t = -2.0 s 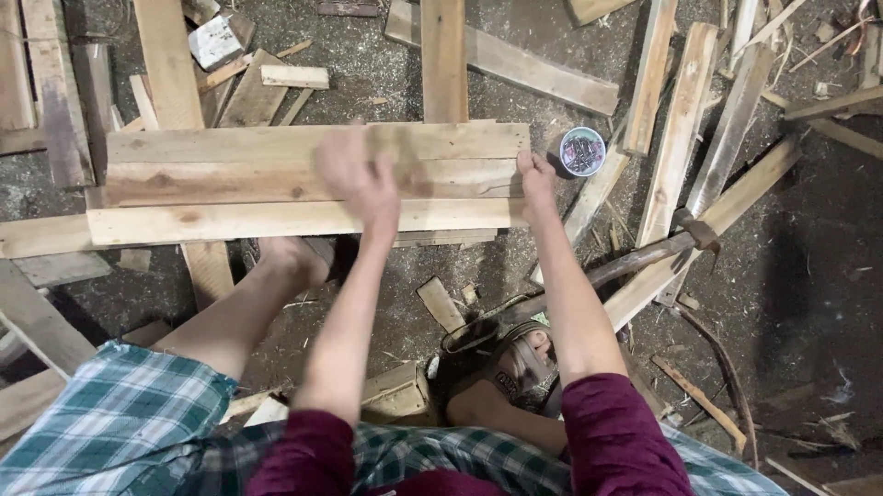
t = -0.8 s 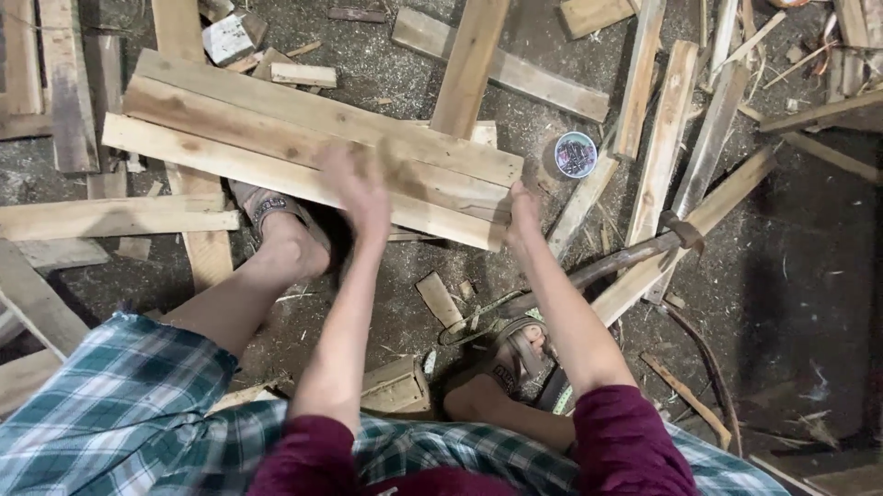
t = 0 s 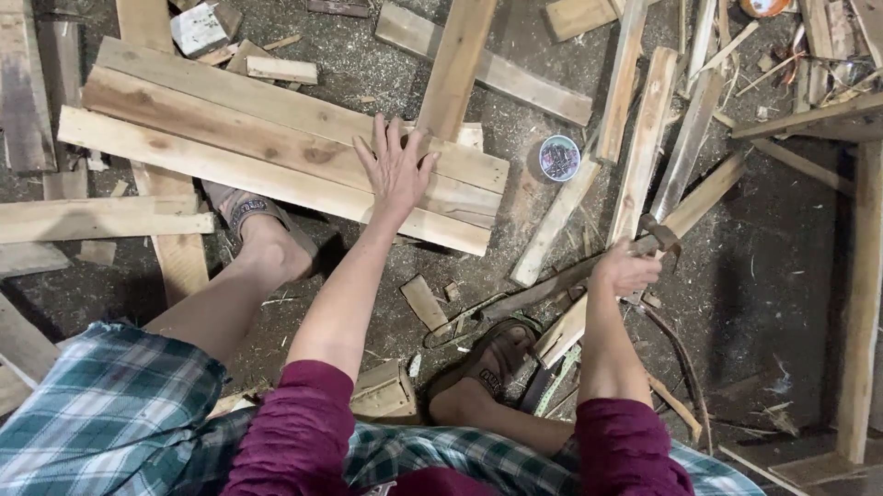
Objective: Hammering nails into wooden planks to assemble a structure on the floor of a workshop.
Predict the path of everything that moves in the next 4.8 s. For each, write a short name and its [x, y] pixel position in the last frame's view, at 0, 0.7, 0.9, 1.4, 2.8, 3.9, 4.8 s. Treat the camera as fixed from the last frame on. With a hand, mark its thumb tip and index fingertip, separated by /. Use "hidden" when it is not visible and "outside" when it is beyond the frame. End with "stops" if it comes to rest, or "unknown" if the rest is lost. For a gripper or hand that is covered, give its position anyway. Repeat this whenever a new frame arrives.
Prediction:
wooden plank panel with cross boards: [290, 145] [290, 145] [290, 145] [282, 142] [288, 147] [305, 154] [292, 128]
claw hammer: [599, 263] [598, 229] [531, 214] [495, 211] [561, 213] [586, 310] [586, 310]
left hand: [433, 156]/[422, 137] [423, 160]/[417, 133] [417, 157]/[418, 134] [414, 156]/[417, 133] [432, 177]/[438, 154] [334, 192]/[302, 203] [368, 203]/[355, 177]
right hand: [629, 241]/[660, 258] [602, 189]/[636, 180] [522, 179]/[530, 161] [462, 183]/[476, 183] [564, 154]/[566, 157] [506, 180]/[515, 182] [507, 208]/[506, 202]

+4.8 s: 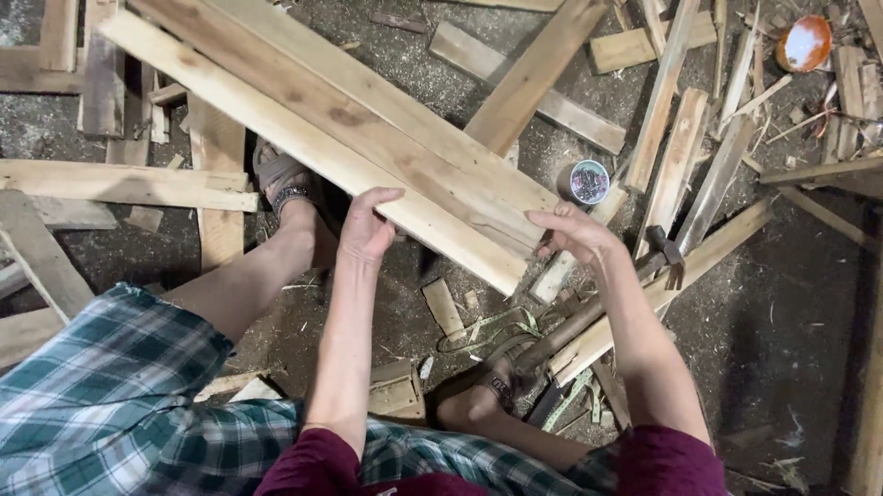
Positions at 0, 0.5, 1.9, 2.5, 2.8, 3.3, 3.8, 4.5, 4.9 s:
wooden plank panel with cross boards: [338, 117] [323, 124] [320, 109] [339, 110] [341, 114] [308, 114] [332, 143] [336, 151] [344, 152]
left hand: [394, 200]/[383, 175] [378, 234]/[367, 173] [359, 238]/[350, 194] [364, 205]/[357, 166] [375, 203]/[369, 169] [386, 205]/[377, 182] [404, 209]/[389, 200] [403, 206]/[391, 220] [401, 211]/[399, 241]
right hand: [528, 213]/[526, 210] [579, 254]/[563, 234] [581, 262]/[579, 256] [588, 226]/[569, 196] [593, 217]/[576, 178] [511, 201]/[506, 195] [508, 204]/[512, 202] [588, 188]/[584, 180] [781, 158]/[779, 147]

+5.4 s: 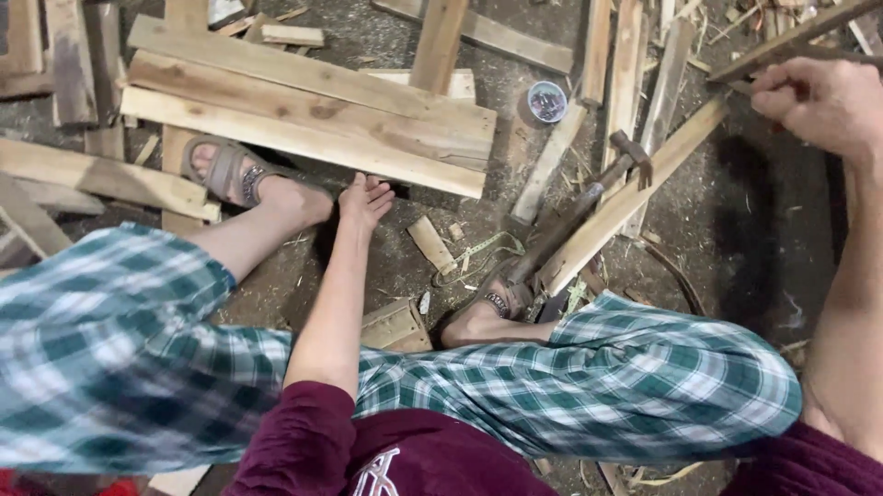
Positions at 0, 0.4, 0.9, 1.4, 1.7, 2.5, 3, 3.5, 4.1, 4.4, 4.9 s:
wooden plank panel with cross boards: [312, 110] [312, 110] [310, 122] [311, 127] [325, 137] [329, 156] [329, 155] [329, 156] [327, 150] stops
left hand: [358, 173]/[376, 181] [414, 186]/[420, 184] [420, 186]/[423, 197] [282, 148]/[284, 163] [313, 155]/[317, 159] [311, 177]/[316, 182] [308, 175]/[313, 178] [302, 181]/[301, 191] [428, 146]/[437, 122] [433, 131]/[434, 127] [432, 127]/[432, 124]
right hand: [766, 103]/[766, 86] [644, 176]/[639, 160] [511, 192]/[510, 193] [482, 191]/[481, 194] [507, 168]/[501, 170] [502, 176]/[500, 177] [505, 168]/[503, 173] [509, 173]/[505, 176] [505, 166]/[500, 171] [504, 166]/[499, 170] [516, 170]/[514, 169]

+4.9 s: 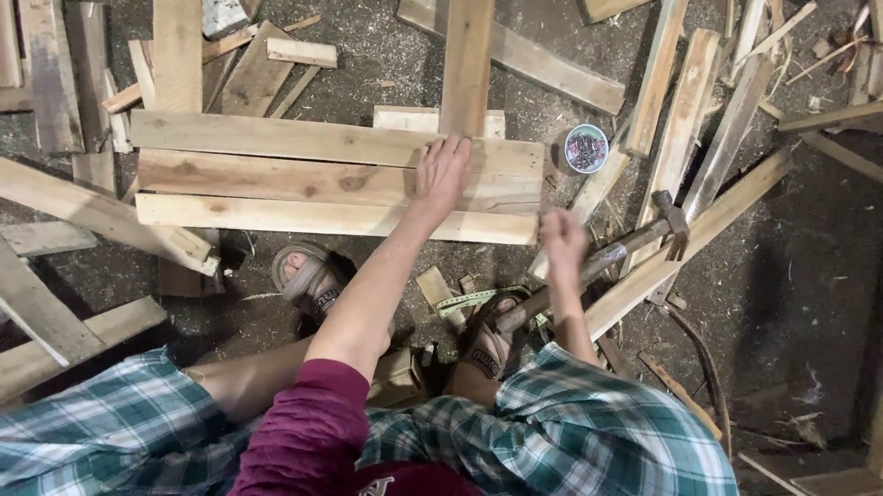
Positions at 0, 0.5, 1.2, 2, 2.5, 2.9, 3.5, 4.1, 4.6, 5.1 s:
wooden plank panel with cross boards: [339, 179] [334, 178] [334, 178] [315, 170] stops
claw hammer: [618, 249] [617, 248] [540, 213] [508, 205] [502, 198] [502, 180] [503, 201] [494, 202] [574, 257] [576, 268]
left hand: [463, 160]/[463, 157] [454, 192]/[462, 156] [449, 185]/[456, 154] [342, 111]/[329, 139] [340, 110]/[321, 144] [340, 110]/[320, 146] [340, 109]/[318, 143] [340, 109]/[319, 140] [444, 179]/[445, 151] [443, 188]/[454, 152]
right hand: [554, 215]/[552, 213] [607, 233]/[640, 241] [516, 215]/[530, 208] [485, 201]/[501, 187] [487, 183]/[498, 186] [478, 176]/[494, 170] [488, 190]/[498, 190] [486, 198]/[493, 195] [553, 246]/[567, 247] [565, 257]/[570, 261]

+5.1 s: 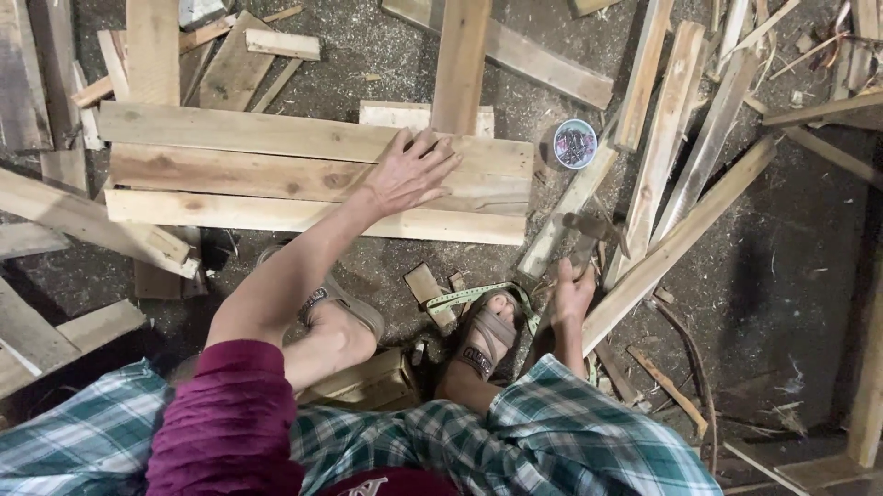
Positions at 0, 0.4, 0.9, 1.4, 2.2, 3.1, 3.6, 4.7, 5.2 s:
wooden plank panel with cross boards: [317, 176] [317, 176] [317, 176] [317, 176] [317, 176] [319, 172] [320, 162] [337, 178] [357, 177]
left hand: [445, 190]/[457, 154] [446, 186]/[455, 152] [445, 176]/[452, 145] [447, 173]/[458, 147] [313, 180]/[268, 180] [268, 178]/[268, 178] [269, 179]/[264, 181] [285, 200]/[277, 203] [282, 210]/[281, 212]
right hand: [566, 259]/[570, 263] [573, 260]/[579, 267] [556, 266]/[564, 280] [555, 266]/[566, 284] [534, 184]/[544, 175] [534, 176]/[537, 176] [538, 176]/[540, 178] [542, 166]/[536, 167] [555, 184]/[555, 167]

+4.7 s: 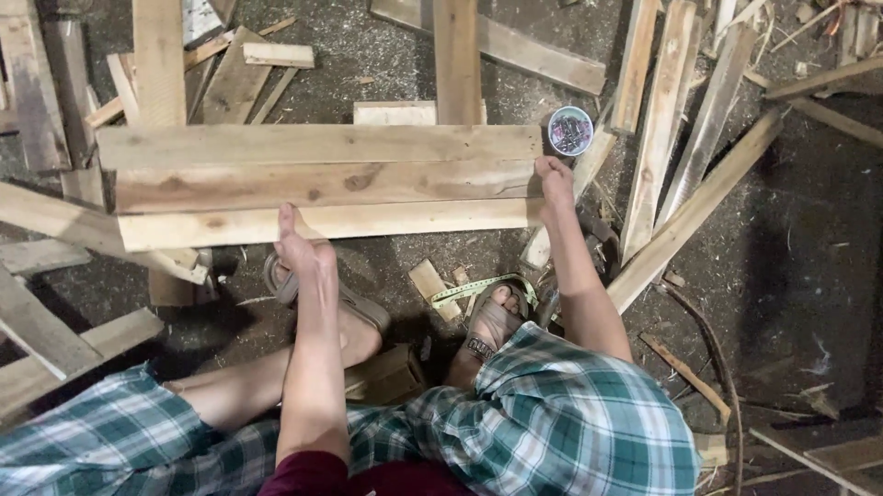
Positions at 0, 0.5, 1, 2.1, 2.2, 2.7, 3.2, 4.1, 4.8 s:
wooden plank panel with cross boards: [331, 183] [343, 182] [339, 185] [350, 167] [351, 168] [354, 169] [347, 169] [335, 175] [333, 177]
left hand: [286, 207]/[280, 210] [284, 218]/[284, 219] [273, 213]/[286, 210] [285, 187]/[292, 184] [285, 184]/[290, 182] [292, 184]/[291, 184] [305, 210]/[303, 223] [450, 140]/[441, 125] [463, 147]/[441, 123]
right hand: [541, 159]/[535, 161] [553, 177]/[552, 160] [540, 183]/[550, 149] [530, 169]/[552, 153] [532, 169]/[553, 153] [533, 171]/[552, 157] [527, 172]/[547, 159] [538, 175]/[545, 159] [586, 235]/[597, 226]

